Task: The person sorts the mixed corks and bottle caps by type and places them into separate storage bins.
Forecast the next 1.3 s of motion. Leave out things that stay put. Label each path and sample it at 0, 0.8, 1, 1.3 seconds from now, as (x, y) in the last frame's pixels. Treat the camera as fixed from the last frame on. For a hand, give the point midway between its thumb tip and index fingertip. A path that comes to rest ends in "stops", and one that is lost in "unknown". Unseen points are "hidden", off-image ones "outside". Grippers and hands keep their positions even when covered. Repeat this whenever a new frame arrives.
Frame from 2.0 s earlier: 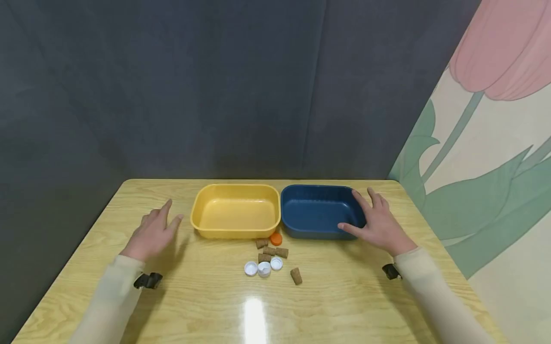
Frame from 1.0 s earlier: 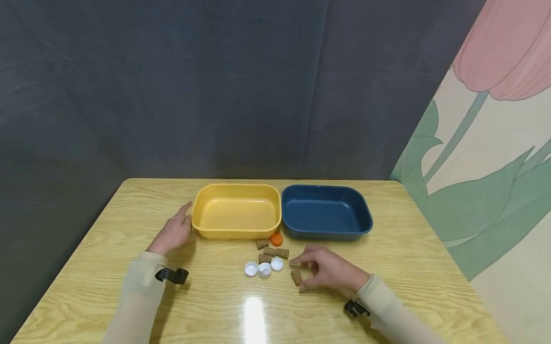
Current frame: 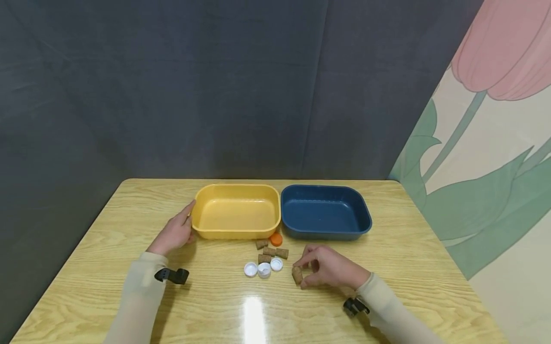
brown cork: (297, 274) (309, 244) (314, 232) (320, 219)
right hand: (303, 277) (314, 247) (319, 235) (325, 222)

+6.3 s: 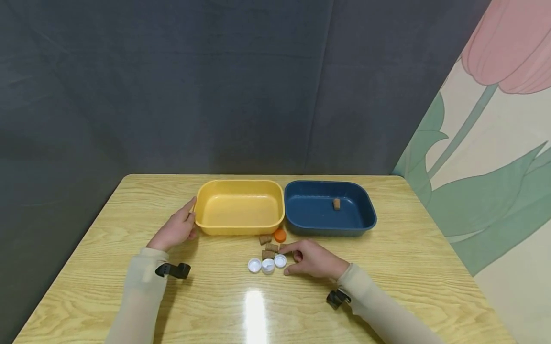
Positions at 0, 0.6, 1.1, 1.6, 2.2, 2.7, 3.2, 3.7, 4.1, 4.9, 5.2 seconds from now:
white bottle cap: (280, 261) (279, 261) (280, 261) (279, 247) (270, 222) (261, 208) (257, 198) (253, 198) (251, 199) (249, 202) (254, 201)
right hand: (286, 264) (283, 266) (284, 266) (284, 252) (274, 227) (266, 211) (262, 202) (258, 202) (256, 201) (255, 205) (253, 208)

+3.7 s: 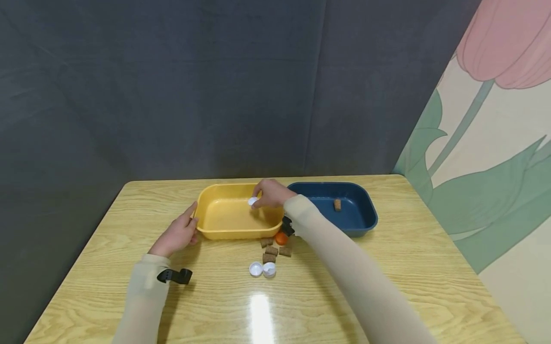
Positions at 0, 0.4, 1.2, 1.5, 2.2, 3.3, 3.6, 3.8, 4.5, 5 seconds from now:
right hand: (258, 205) (257, 204) (255, 208) (254, 211) (261, 250) (274, 274) (273, 272) (271, 274) (267, 272) (270, 264)

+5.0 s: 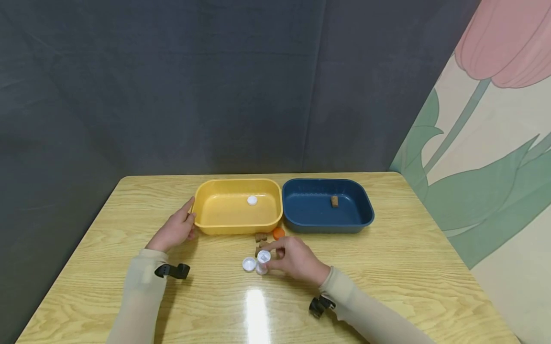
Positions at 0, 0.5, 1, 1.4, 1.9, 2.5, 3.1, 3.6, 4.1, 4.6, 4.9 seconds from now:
white bottle cap: (263, 256) (265, 239) (263, 217) (258, 205) (250, 196) (251, 196) (250, 202) (249, 207) stops
right hand: (267, 260) (268, 243) (266, 220) (261, 209) (254, 200) (256, 199) (255, 204) (252, 203) (259, 228) (278, 251) (284, 252)

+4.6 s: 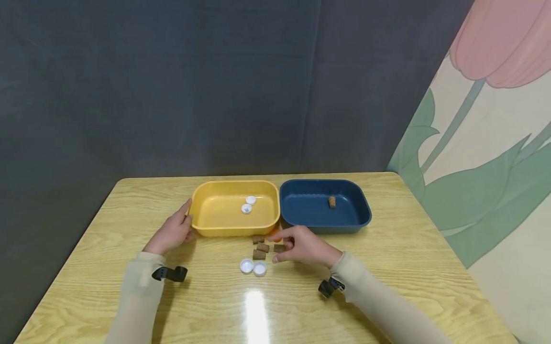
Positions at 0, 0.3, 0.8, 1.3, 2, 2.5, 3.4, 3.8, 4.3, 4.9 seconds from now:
brown cork: (280, 248) (280, 248) (280, 248) (280, 248) (280, 247) (282, 248) (297, 215) (303, 204) (307, 193) (308, 193)
right hand: (276, 252) (282, 253) (284, 250) (285, 251) (285, 251) (288, 251) (303, 220) (309, 209) (314, 197) (315, 195)

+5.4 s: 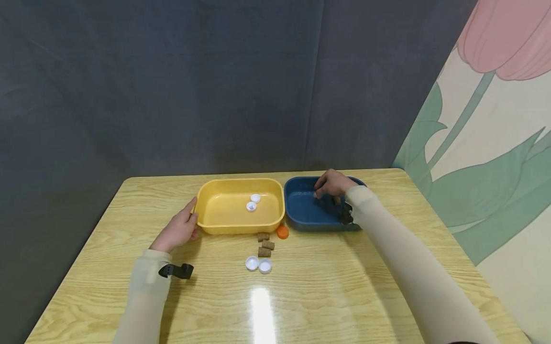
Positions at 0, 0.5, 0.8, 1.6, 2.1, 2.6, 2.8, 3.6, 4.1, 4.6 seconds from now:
brown cork: (317, 194) (326, 219) stops
right hand: (320, 192) (318, 193) (310, 198) (281, 237) (273, 245) (272, 246) (272, 247) (273, 247) (274, 245) (280, 240)

